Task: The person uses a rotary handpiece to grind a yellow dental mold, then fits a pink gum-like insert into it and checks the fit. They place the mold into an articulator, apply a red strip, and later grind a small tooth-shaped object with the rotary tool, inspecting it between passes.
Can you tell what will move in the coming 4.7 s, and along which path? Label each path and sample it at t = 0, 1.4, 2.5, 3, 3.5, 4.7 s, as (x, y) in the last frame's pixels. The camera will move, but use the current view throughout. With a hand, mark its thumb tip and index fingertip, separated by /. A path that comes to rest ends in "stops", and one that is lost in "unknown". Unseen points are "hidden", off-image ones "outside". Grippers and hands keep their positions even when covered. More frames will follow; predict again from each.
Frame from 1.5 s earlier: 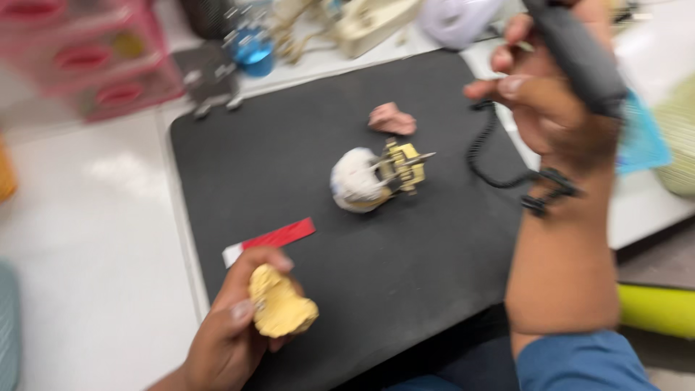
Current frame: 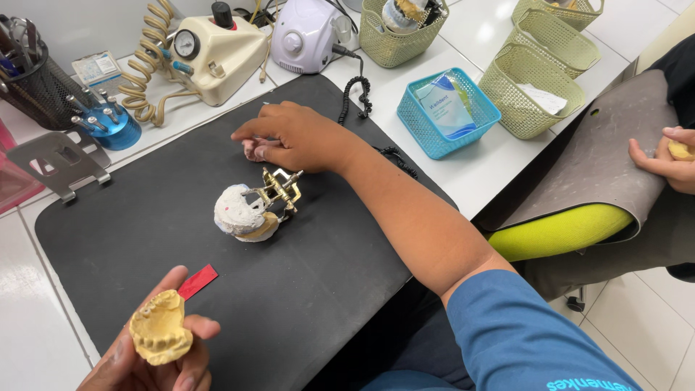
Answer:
yellow dental cast: (161, 327) (205, 339) (203, 332) (187, 329) (197, 339) (168, 333)
pink dental cast: (258, 148) (201, 280) (186, 320) (179, 331) (176, 369) (153, 368)
left hand: (123, 332)/(177, 273) (154, 348)/(242, 283) (169, 352)/(226, 272) (156, 361)/(205, 267) (241, 386)/(203, 301) (215, 372)/(191, 294)
right hand: (256, 159)/(239, 142) (268, 285)/(220, 230) (244, 348)/(203, 298) (237, 344)/(211, 317) (222, 358)/(206, 370) (217, 339)/(192, 345)

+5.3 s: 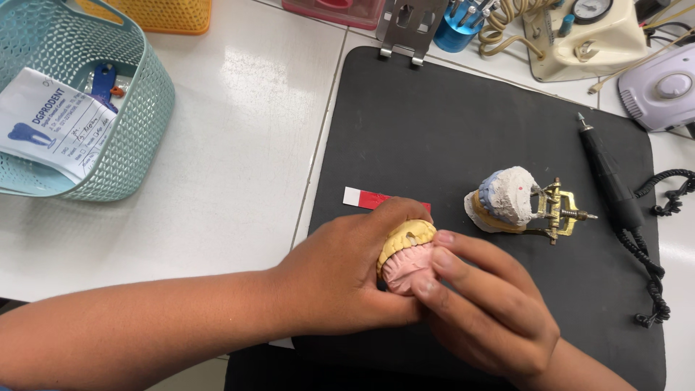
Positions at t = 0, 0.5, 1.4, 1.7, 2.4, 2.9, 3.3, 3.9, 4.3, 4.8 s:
yellow dental cast: (404, 241) (404, 246) (396, 235) (466, 197) (513, 200) (592, 237) (641, 388) outside (691, 303) outside
pink dental cast: (409, 268) (412, 272) (440, 279) (453, 221) (533, 180) (626, 209) (662, 347) (665, 350) outside outside
left hand: (426, 306)/(426, 220) (432, 312)/(431, 234) (396, 291)/(394, 208) (468, 237)/(443, 187) (513, 145)/(505, 190) (582, 311)/(682, 186) outside outside (665, 329)/outside (636, 380)/outside
right hand: (417, 278)/(420, 274) (419, 276)/(429, 266) (447, 313)/(441, 219) (485, 234)/(469, 186) (532, 218)/(589, 173) (567, 230)/(669, 183) (611, 381)/(663, 286) (613, 376)/(651, 287) outside outside

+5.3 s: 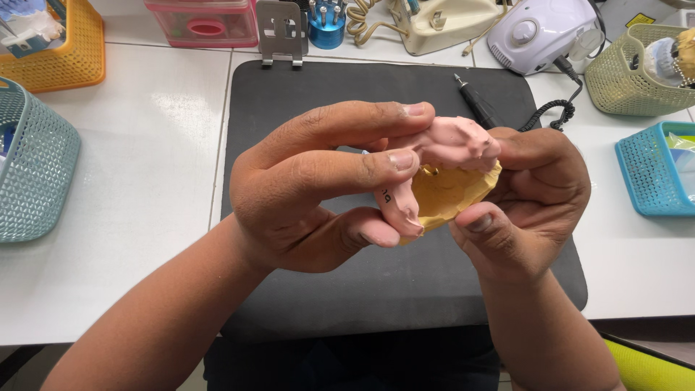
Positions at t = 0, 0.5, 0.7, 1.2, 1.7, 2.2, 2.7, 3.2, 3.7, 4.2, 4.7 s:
yellow dental cast: (447, 193) (447, 191) (450, 183) (448, 191) (443, 240) (441, 239) (395, 184) (416, 132) (402, 149) (405, 158) (407, 169)
pink dental cast: (437, 151) (437, 150) (439, 142) (437, 146) (445, 199) (442, 195) (416, 170) (397, 151) (399, 189) (400, 194) (401, 201)
left hand: (391, 249)/(403, 169) (388, 234)/(401, 167) (399, 229)/(405, 161) (435, 246)/(404, 155) (435, 259)/(417, 193) (419, 259)/(411, 193) (450, 195)/(472, 160) (445, 193)/(442, 66) (405, 231)/(394, 117) (397, 232)/(390, 139) (390, 230)/(382, 148)
right hand: (482, 217)/(496, 155) (477, 211)/(502, 149) (483, 202)/(502, 142) (478, 210)/(499, 153) (466, 261)/(490, 172) (471, 241)/(471, 167) (407, 149)/(366, 156) (413, 166)/(389, 114) (424, 226)/(425, 119) (425, 237)/(414, 127) (415, 236)/(403, 147)

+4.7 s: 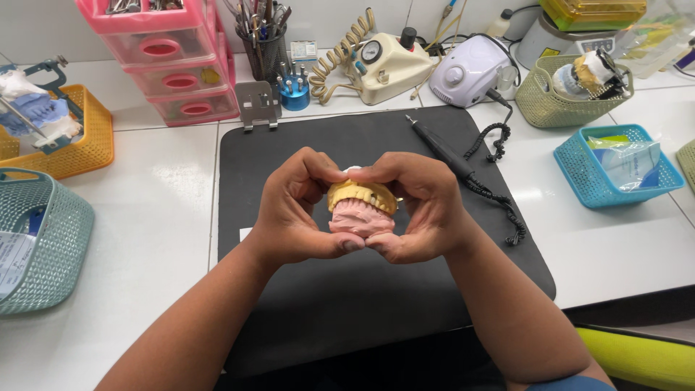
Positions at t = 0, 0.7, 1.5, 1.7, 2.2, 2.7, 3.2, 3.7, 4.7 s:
yellow dental cast: (362, 194) (327, 154) (319, 154) (316, 151) (312, 155) (306, 149) (303, 157) (151, 174) hidden
pink dental cast: (361, 219) (341, 176) (333, 174) (338, 173) (332, 165) (397, 111) (414, 113) (409, 112) (194, 264)
left hand: (356, 244)/(341, 182) (347, 193)/(309, 150) (350, 183)/(325, 140) (334, 152)/(340, 130) (309, 123)/(342, 141) (311, 140)/(317, 134) (290, 143)/(312, 141) (99, 150)/(149, 164) (12, 261)/(1, 218)
right hand: (375, 245)/(356, 178) (357, 192)/(363, 154) (344, 175)/(353, 156) (340, 171)/(354, 161) (340, 172)/(346, 159) (407, 114)/(396, 107) (421, 108)/(403, 99) (415, 104)/(392, 88) (211, 272)/(185, 237)

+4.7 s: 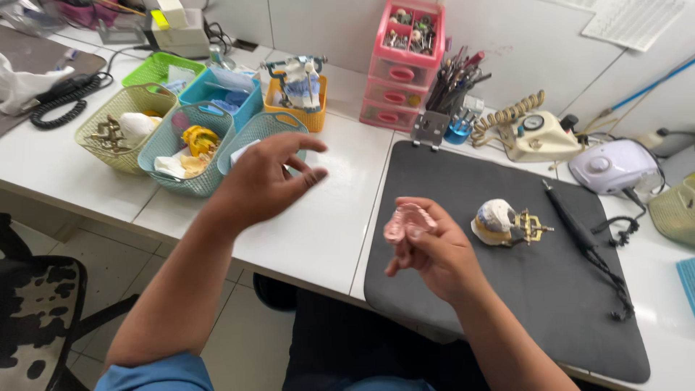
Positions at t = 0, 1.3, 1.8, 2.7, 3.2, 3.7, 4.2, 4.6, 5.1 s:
pink dental cast: (408, 223) (247, 161) hidden hidden hidden (267, 188) stops
red articulating paper strip: (443, 232) (443, 232) (443, 232) (422, 231) (414, 228) (466, 223) (464, 198) (472, 201) (475, 215)
left hand: (324, 176)/(321, 151) (299, 164)/(306, 143) (304, 195)/(308, 176) (423, 244)/(438, 214) (416, 240)/(419, 224) (450, 231)/(449, 221) (449, 206)/(449, 198) (458, 212)/(453, 205) (461, 222)/(459, 219)
right hand: (414, 233)/(399, 204) (616, 254)/(622, 246) (607, 260)/(609, 254) (620, 271)/(624, 269) (626, 272)/(632, 270) (575, 243)/(599, 224) (498, 240)/(500, 200) (499, 234)/(507, 197) (503, 219)/(518, 190)

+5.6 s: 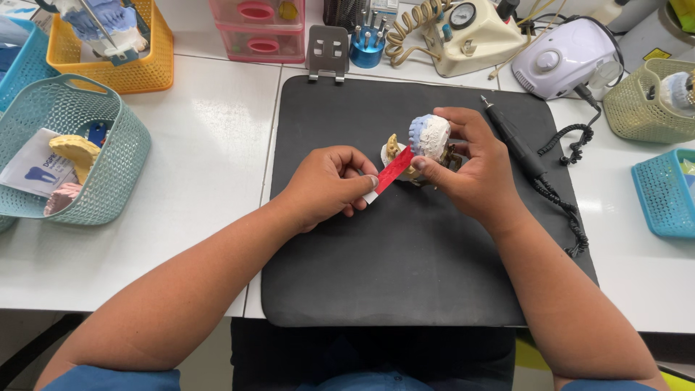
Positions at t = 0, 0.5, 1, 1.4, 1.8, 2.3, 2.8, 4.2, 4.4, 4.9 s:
red articulating paper strip: (389, 174) (381, 172) (378, 176) (381, 172) (378, 174) (381, 169) (380, 170) (322, 147) stops
brass articulator with plaster casts: (422, 148) (408, 147) (403, 151) (407, 148) (403, 150) (408, 145) (406, 146) (423, 146) (428, 151) (436, 154)
left hand: (374, 181)/(373, 177) (370, 176)/(369, 172) (368, 176)/(368, 173) (370, 176)/(369, 171) (370, 175)/(369, 171) (370, 174)/(369, 169) (370, 173)/(369, 169) (309, 161)/(307, 155) (329, 168)/(323, 145) (385, 183)/(385, 167)
right hand: (416, 162)/(438, 115) (405, 160)/(419, 107) (398, 166)/(407, 116) (401, 157)/(413, 110) (397, 162)/(407, 115) (402, 154)/(419, 113) (403, 154)/(418, 115) (437, 150)/(448, 110) (446, 160)/(456, 114) (476, 151)/(473, 111)

